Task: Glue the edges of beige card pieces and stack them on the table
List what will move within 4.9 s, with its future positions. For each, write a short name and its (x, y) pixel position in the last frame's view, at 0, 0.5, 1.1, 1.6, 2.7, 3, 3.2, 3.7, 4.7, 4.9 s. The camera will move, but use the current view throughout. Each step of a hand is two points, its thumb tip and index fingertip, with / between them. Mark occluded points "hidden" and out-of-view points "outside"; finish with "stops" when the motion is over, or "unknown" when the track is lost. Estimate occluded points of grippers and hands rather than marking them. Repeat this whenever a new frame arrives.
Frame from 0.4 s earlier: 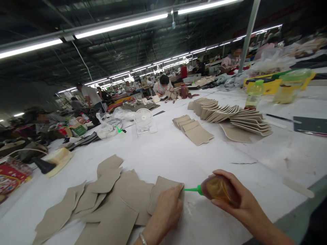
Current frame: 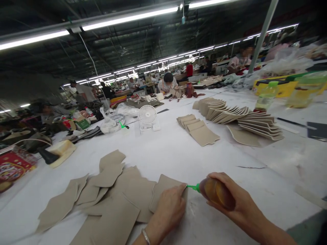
glue bottle with green nozzle: (215, 191) (216, 191) (217, 188) (220, 193) (219, 210) (220, 211) (222, 203) (220, 213) (223, 188) (222, 196)
right hand: (210, 198)/(210, 177) (210, 196)/(211, 177) (212, 194)/(213, 177) (214, 197)/(214, 178) (217, 212)/(213, 189) (219, 216)/(214, 192) (219, 214)/(216, 191) (219, 217)/(214, 193) (218, 195)/(219, 178) (219, 197)/(218, 180)

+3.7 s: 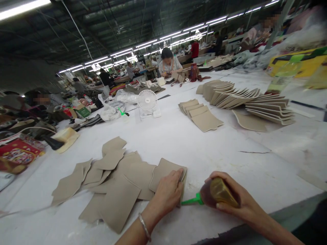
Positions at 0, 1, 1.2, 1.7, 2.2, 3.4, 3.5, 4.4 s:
glue bottle with green nozzle: (218, 193) (223, 171) (222, 178) (221, 184) (219, 186) hidden hidden (239, 165)
beige card piece: (168, 180) (170, 178) (170, 178) (170, 179) (169, 180) (212, 127) (216, 122) (223, 120)
right hand: (217, 197)/(213, 175) (218, 177)/(220, 162) (218, 180)/(218, 163) (217, 186)/(217, 169) (216, 194)/(216, 175) unknown

